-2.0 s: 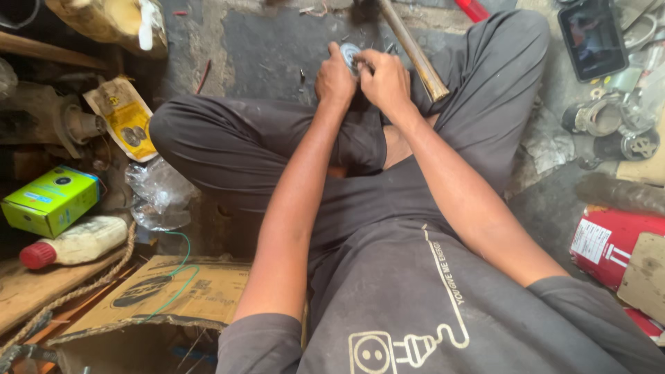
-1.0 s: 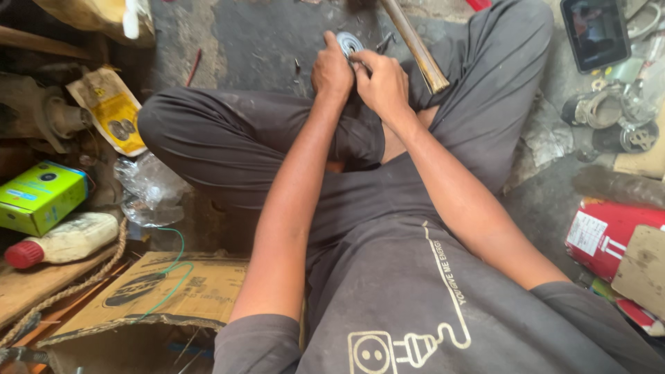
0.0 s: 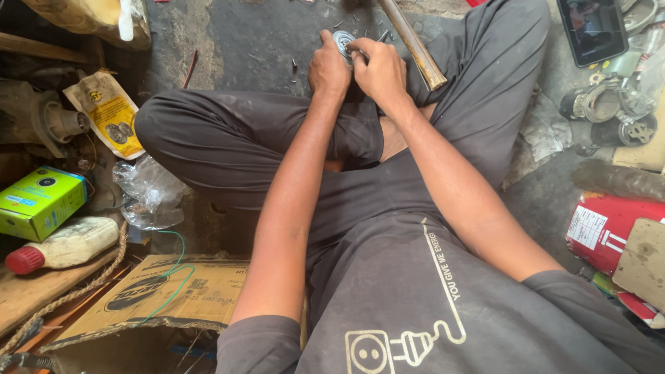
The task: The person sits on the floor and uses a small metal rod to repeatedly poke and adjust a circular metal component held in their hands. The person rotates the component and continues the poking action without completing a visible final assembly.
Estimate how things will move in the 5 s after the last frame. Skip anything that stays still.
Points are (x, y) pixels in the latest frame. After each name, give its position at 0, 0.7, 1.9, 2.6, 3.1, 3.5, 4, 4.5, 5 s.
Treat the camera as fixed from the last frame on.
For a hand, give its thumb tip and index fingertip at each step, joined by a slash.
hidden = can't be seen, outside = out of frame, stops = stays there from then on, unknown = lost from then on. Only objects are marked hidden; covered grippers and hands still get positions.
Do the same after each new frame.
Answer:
small metal rod tool with pale handle: (352, 52) (355, 48) (357, 51) (363, 50) (362, 52) (364, 58) (364, 58) (364, 56) (364, 61)
left hand: (352, 53)/(327, 40) (357, 55)/(329, 39) (360, 56)/(328, 41) (361, 55)/(328, 38) (362, 59)/(326, 38) stops
right hand: (355, 52)/(349, 45) (358, 47)/(351, 41) (361, 49)/(357, 42) (366, 49)/(360, 44) (364, 50)/(360, 46) (367, 58)/(365, 55) (368, 56)/(364, 55) (367, 56)/(365, 51) (367, 59)/(363, 57)

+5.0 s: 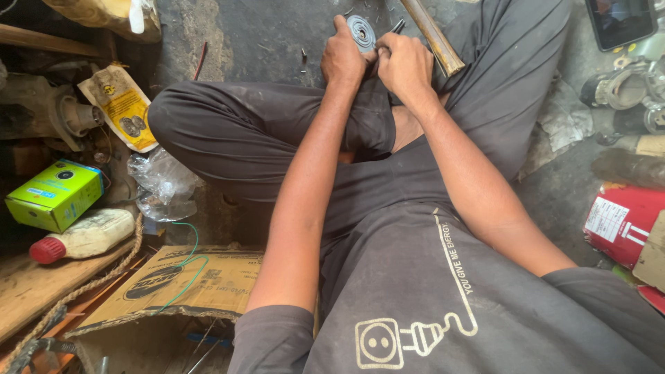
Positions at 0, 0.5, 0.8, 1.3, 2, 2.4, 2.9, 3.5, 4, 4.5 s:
left hand: (372, 50)/(339, 23) (374, 50)/(337, 18) (370, 47)/(347, 10) (368, 53)/(347, 13) (373, 51)/(346, 13) (373, 49)/(346, 11) (369, 49)/(345, 13) (369, 46)/(343, 11) (370, 42)/(345, 5) (371, 45)/(347, 15)

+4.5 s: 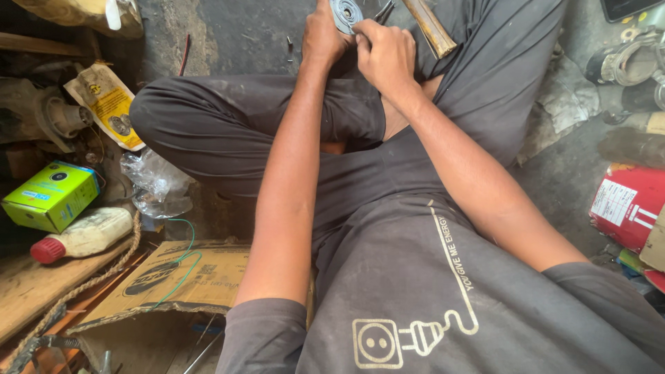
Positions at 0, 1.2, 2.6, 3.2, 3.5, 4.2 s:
round silver metal component: (346, 15) (354, 8) stops
small metal rod tool with pale handle: (355, 34) (383, 43) (383, 45) (383, 42) stops
left hand: (358, 28)/outside (354, 27)/outside (356, 18)/(350, 1) (355, 19)/outside (355, 20)/outside (368, 11)/outside
right hand: (360, 35)/(357, 31) outside/(365, 6) outside outside outside/(365, 1) outside

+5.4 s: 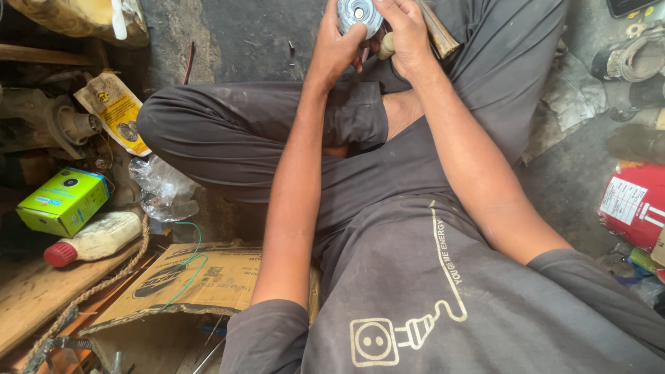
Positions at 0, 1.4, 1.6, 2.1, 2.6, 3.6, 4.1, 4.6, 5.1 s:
round silver metal component: (359, 14) (362, 14) (364, 14) (362, 15) (359, 15) (331, 86) (332, 110) (368, 19) (370, 6)
small metal rod tool with pale handle: (387, 45) (389, 44) (391, 44) (389, 43) (388, 45) (365, 108) (355, 135) (390, 57) (393, 42)
left hand: (361, 26)/outside (369, 27)/outside (368, 24)/(359, 0) (365, 21)/(359, 2) (363, 20)/outside (329, 97)/(327, 85) (332, 112)/(332, 104) (361, 29)/(364, 7) (357, 10)/outside
right hand: outside/(372, 10) outside/(374, 10) outside/(374, 6) outside/(375, 4) (378, 3)/(370, 12) (345, 77)/(337, 76) (345, 97)/(335, 101) (390, 6)/(377, 7) outside

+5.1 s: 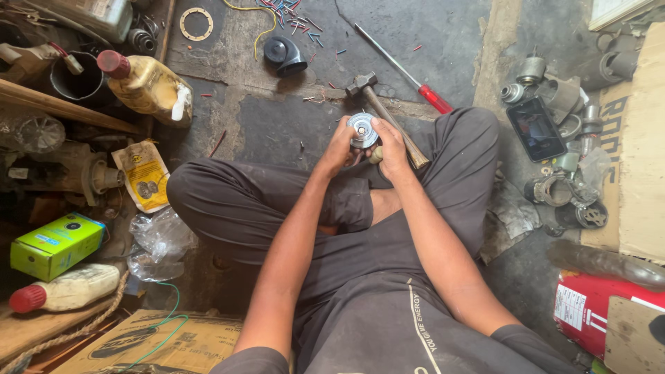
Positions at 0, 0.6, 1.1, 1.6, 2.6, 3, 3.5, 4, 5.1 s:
left hand: (353, 131)/(358, 125) (366, 138)/(359, 127) (359, 135)/(365, 117) stops

